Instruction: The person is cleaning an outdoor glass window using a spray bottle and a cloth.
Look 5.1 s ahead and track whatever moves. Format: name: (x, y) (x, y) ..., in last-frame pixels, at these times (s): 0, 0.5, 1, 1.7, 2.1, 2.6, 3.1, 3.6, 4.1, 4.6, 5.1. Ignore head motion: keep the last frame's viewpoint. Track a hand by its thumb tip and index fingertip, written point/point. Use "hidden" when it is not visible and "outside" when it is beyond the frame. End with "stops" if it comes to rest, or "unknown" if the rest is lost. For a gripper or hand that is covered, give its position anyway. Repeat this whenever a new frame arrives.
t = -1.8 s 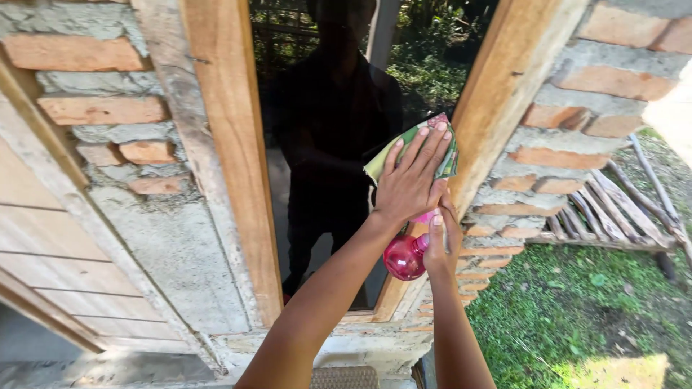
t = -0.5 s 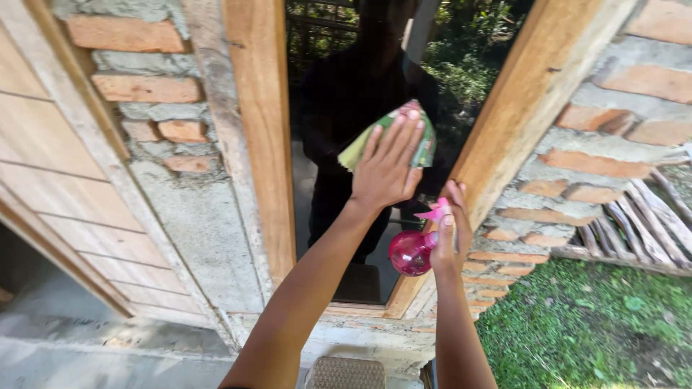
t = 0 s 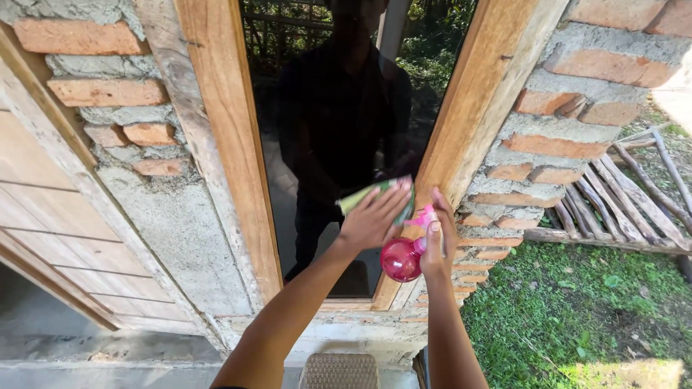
green patterned cloth: (381, 202) (392, 138) (281, 136) (292, 132) (390, 139) (389, 192) (395, 165) (337, 133) (289, 181) (287, 159) (338, 133)
pink spray bottle: (404, 254) (396, 241) (383, 226) (395, 232) (414, 240) (411, 251) (407, 249) (370, 245) (339, 255) (346, 243) (370, 240)
left hand: (400, 222)/(407, 191) (418, 159)/(421, 117) (311, 150)/(281, 113) (328, 136)/(286, 108) (417, 159)/(408, 117) (406, 211)/(413, 177) (418, 185)/(423, 149) (366, 150)/(351, 110) (319, 189)/(289, 163) (319, 165)/(285, 139) (366, 149)/(342, 112)
right hand: (436, 222)/(425, 206) (438, 213)/(422, 201) (423, 202)/(410, 193) (421, 205)/(415, 191) (446, 212)/(434, 197) (442, 228)/(427, 214) (441, 227)/(426, 214) (399, 219)/(386, 207) (364, 225)/(352, 215) (369, 214)/(358, 205) (397, 215)/(384, 204)

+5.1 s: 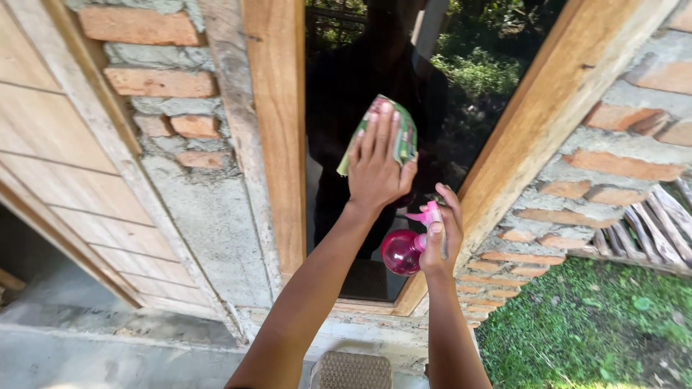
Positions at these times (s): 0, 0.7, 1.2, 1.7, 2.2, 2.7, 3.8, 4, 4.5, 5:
green patterned cloth: (381, 134) (437, 192) (427, 185) (348, 153) (352, 205) (440, 175) (337, 200) (402, 196) (383, 193) (329, 216)
pink spray bottle: (405, 247) (444, 274) (448, 272) (416, 275) (410, 270) (434, 264) (439, 280) (446, 278) (422, 276) (382, 282)
left hand: (408, 153)/(387, 113) (458, 213)/(461, 176) (447, 205)/(453, 172) (378, 170)/(365, 135) (375, 216)/(362, 191) (461, 193)/(459, 159) (362, 199)/(332, 181) (429, 209)/(415, 180) (407, 209)/(395, 178) (349, 224)/(326, 204)
right hand: (438, 225)/(421, 211) (474, 246)/(459, 231) (484, 251)/(467, 233) (442, 245)/(427, 233) (434, 241)/(421, 230) (471, 246)/(457, 230) (465, 256)/(445, 243) (476, 257)/(459, 242) (452, 253)/(439, 241) (406, 258)/(395, 246)

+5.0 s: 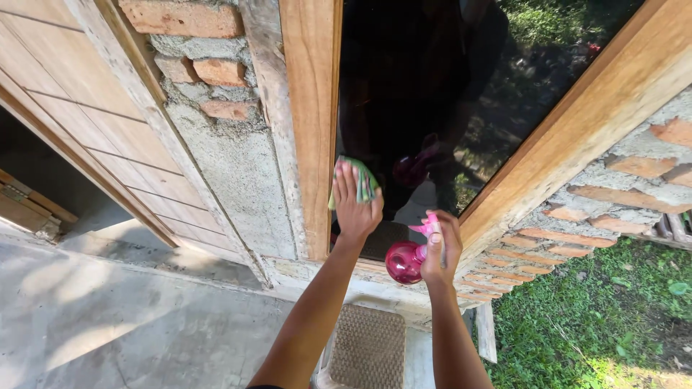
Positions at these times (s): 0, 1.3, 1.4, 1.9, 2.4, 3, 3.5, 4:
green patterned cloth: (355, 182) (460, 200) (458, 199) (366, 204) (440, 225) (395, 248) (414, 229) (398, 232)
pink spray bottle: (409, 258) (483, 269) (487, 271) (469, 280) (442, 302) (410, 301) (377, 271) (353, 257)
left hand: (376, 191)/(352, 168) (483, 223)/(474, 188) (479, 219)/(470, 185) (382, 211)/(374, 188) (455, 251)/(463, 221) (383, 230)/(391, 229) (379, 256)/(384, 231) (359, 265)/(370, 224)
right hand: (438, 235)/(425, 220) (521, 250)/(506, 231) (525, 250)/(511, 232) (497, 256)/(479, 239) (465, 260)/(451, 252) (432, 258)/(424, 242) (408, 251)/(409, 242) (378, 254)/(407, 231)

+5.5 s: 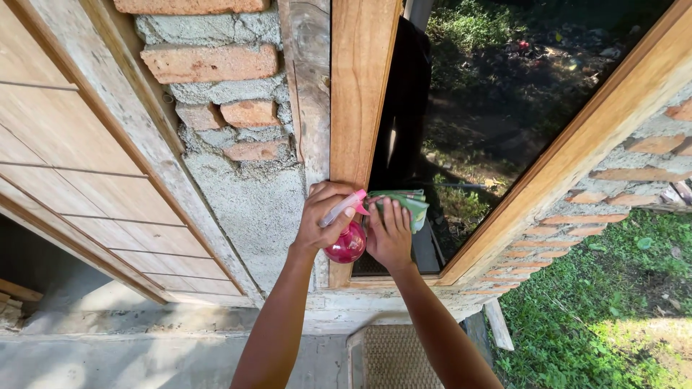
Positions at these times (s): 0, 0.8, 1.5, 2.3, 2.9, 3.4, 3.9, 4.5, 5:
green patterned cloth: (398, 209) (420, 197) (473, 169) (406, 183) (491, 173) (495, 204) (501, 203) (441, 171) (480, 173)
pink spray bottle: (345, 236) (345, 234) (344, 236) (349, 235) (381, 238) (387, 236) (390, 234) (386, 232) (381, 237)
left hand: (354, 210)/(357, 198) (355, 207)/(359, 198) (355, 208)/(360, 202) (359, 208)/(360, 200) (396, 212)/(398, 210) (400, 221)/(399, 216) (397, 222)/(401, 213) (394, 221)/(391, 211) (391, 220)/(393, 213)
right hand: (372, 222)/(375, 202) (393, 209)/(397, 187) (444, 174)/(469, 150) (383, 199)/(375, 176) (459, 180)/(475, 151) (473, 210)/(501, 187) (476, 204)/(501, 185) (425, 186)/(423, 158) (459, 177)/(468, 148)

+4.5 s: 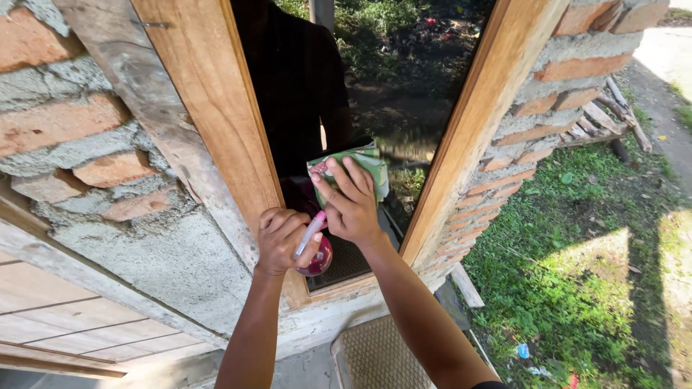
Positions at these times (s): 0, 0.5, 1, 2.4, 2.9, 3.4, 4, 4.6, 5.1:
green patterned cloth: (350, 175) (386, 170) (419, 154) (360, 207) (325, 214) (396, 195) (331, 207) (396, 186) (385, 187)
pink spray bottle: (314, 250) (309, 257) (308, 260) (287, 259) (280, 262) (282, 263) (282, 266) (295, 255) (301, 253)
left hand: (318, 236)/(314, 227) (314, 237)/(315, 229) (314, 238)/(317, 233) (289, 238)/(286, 231) (285, 237)/(284, 225) (287, 241)/(285, 233) (287, 241)/(288, 229) (292, 233)/(290, 225) (287, 222)/(286, 216)
right hand: (340, 193)/(328, 168) (367, 178)/(368, 148) (394, 160)/(416, 130) (341, 222)/(339, 197) (307, 231)/(306, 205) (383, 203)/(399, 177) (314, 225)/(301, 206) (377, 196)/(388, 171) (369, 203)/(374, 177)

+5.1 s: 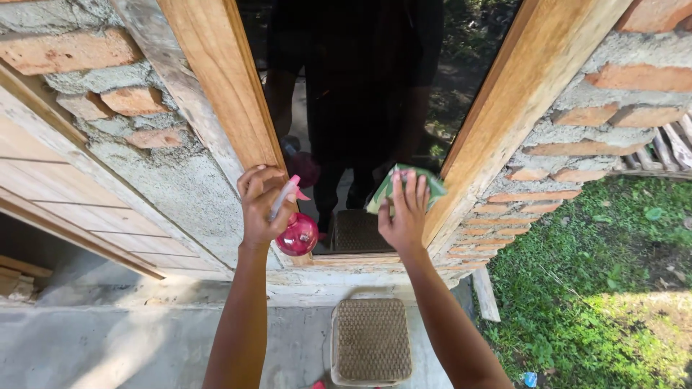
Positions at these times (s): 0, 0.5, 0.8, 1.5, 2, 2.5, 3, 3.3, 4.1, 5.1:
green patterned cloth: (407, 187) (406, 198) (431, 170) (332, 161) (335, 157) (334, 158) (332, 188) (333, 163) (369, 192) (415, 198)
pink spray bottle: (295, 228) (290, 230) (281, 221) (267, 221) (268, 222) (267, 222) (267, 223) (266, 222) (270, 225) (303, 230)
left hand: (291, 195)/(291, 188) (290, 197)/(291, 187) (283, 194)/(283, 185) (269, 195)/(275, 185) (272, 195)/(276, 188) (270, 196)/(273, 189) (273, 195)/(278, 187) (272, 194)/(276, 186) (274, 193)/(282, 186) (306, 207)/(313, 201)
right hand: (386, 199)/(397, 174) (388, 209)/(396, 186) (406, 176)/(425, 149) (308, 173)/(300, 144) (313, 171)/(303, 141) (309, 167)/(302, 141) (309, 198)/(303, 175) (311, 175)/(301, 153) (349, 200)/(346, 176) (393, 206)/(404, 182)

